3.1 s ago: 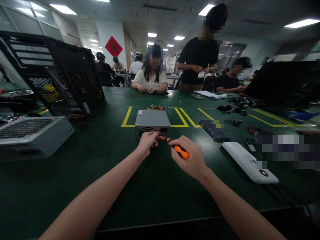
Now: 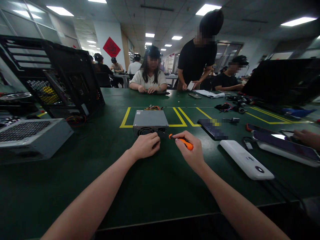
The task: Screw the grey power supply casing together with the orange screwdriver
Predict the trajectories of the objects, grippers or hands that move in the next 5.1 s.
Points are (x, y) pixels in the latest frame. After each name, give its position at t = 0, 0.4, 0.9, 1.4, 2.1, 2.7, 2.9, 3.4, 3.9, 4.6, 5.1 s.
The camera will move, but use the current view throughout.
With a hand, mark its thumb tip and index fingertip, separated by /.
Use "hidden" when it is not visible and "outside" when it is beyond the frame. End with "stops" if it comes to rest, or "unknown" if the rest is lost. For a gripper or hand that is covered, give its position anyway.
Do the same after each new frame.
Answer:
orange and black screwdriver: (178, 139) (179, 141) (177, 141) (180, 142) (185, 151) (191, 170) (190, 170) (184, 165) (175, 164) (170, 156) (169, 158)
left hand: (159, 143)/(160, 143) (157, 139)/(158, 140) (157, 139)/(158, 139) (154, 138)/(156, 137) (162, 149)/(157, 147) (164, 142)/(165, 141) (164, 143)/(166, 139) (162, 141)/(164, 135) (162, 139)/(163, 136) (157, 134)/(161, 135) (156, 133)/(159, 137)
right hand: (178, 140)/(174, 140) (178, 143)/(175, 142) (176, 143)/(173, 142) (177, 144)/(174, 143) (184, 151)/(181, 151) (195, 177)/(191, 172) (194, 177)/(190, 172) (186, 175)/(185, 166) (173, 162)/(175, 166) (169, 153)/(169, 156) (168, 156)/(169, 159)

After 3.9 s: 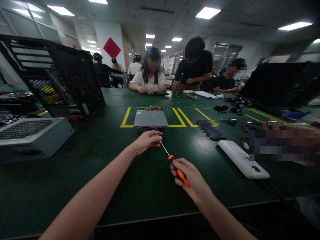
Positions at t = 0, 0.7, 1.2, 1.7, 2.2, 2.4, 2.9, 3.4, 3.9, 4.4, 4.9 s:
orange and black screwdriver: (174, 163) (169, 155) (168, 157) (171, 161) (173, 162) (171, 163) (167, 163) (167, 155) (165, 153) (165, 153) (163, 151)
left hand: (162, 139)/(163, 135) (157, 133)/(161, 135) (156, 133)/(159, 136) (155, 134)/(158, 139) (157, 138)/(158, 143) (157, 137)/(159, 141) (157, 136)/(157, 141) (158, 139)/(160, 137) (153, 137)/(156, 135) stops
right hand: (172, 161)/(174, 164) (169, 152)/(169, 155) (168, 154)/(168, 158) (171, 159)/(171, 162) (171, 160)/(173, 164) (171, 159)/(171, 164) (166, 159)/(165, 163) (168, 152)/(164, 156) (166, 150)/(162, 154) (165, 149)/(161, 152) (162, 148)/(161, 150)

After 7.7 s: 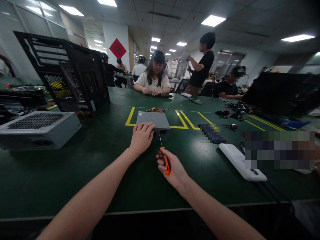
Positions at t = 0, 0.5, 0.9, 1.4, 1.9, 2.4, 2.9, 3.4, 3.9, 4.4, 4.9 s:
left hand: (153, 132)/(157, 126) (153, 133)/(156, 126) (153, 135)/(157, 126) (154, 135)/(156, 126) (154, 135)/(156, 126) (154, 135)/(156, 126) (154, 135)/(156, 127) (152, 134)/(153, 130) (157, 147)/(165, 133) stops

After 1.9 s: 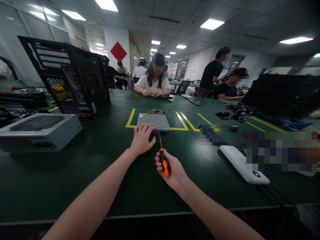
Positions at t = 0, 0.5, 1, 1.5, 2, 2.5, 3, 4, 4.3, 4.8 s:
left hand: (154, 137)/(156, 128) (154, 137)/(156, 128) (154, 137)/(156, 128) (152, 136)/(153, 132) (157, 149)/(166, 135) (158, 150)/(164, 135) (156, 151)/(164, 135) (153, 142)/(158, 135) stops

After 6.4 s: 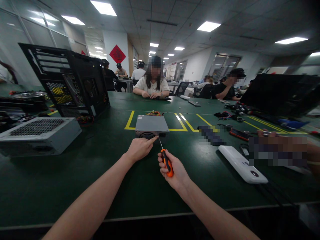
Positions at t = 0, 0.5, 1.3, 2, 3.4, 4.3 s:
orange and black screwdriver: (164, 155) (164, 155) (164, 155) (164, 155) (165, 155) (177, 159)
left hand: (151, 143)/(157, 136) (151, 144)/(157, 136) (151, 143)/(157, 136) (151, 143)/(157, 136) (151, 143)/(157, 136) (157, 148)/(163, 143)
right hand: (165, 151)/(161, 154) (165, 151)/(161, 154) (164, 151)/(161, 154) (165, 151)/(162, 154) (166, 153)/(161, 155) (177, 156)/(174, 158)

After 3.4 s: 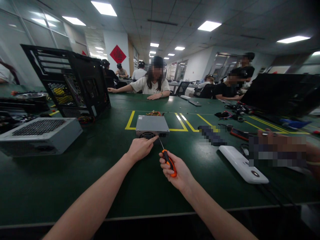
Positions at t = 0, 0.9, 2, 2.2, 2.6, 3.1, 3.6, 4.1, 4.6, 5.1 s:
orange and black screwdriver: (166, 155) (178, 159) (176, 160) (176, 160) (176, 160) (170, 165) (170, 165) (172, 164) (174, 159) (174, 158)
left hand: (152, 143)/(157, 136) (157, 148)/(164, 143) (157, 147)/(156, 147) (156, 147)/(155, 146) (155, 147)/(157, 148) (158, 136)/(158, 139) (160, 138)/(158, 142) (162, 141)/(163, 141) (165, 146)/(165, 135) (167, 149)/(166, 136)
right hand: (167, 153)/(162, 155) (177, 157)/(174, 158) (177, 157)/(172, 160) (176, 158)/(172, 161) (177, 158)/(172, 160) (172, 160)/(165, 166) (170, 161)/(165, 167) (170, 162)/(168, 163) (173, 157)/(172, 158) (172, 156)/(171, 157)

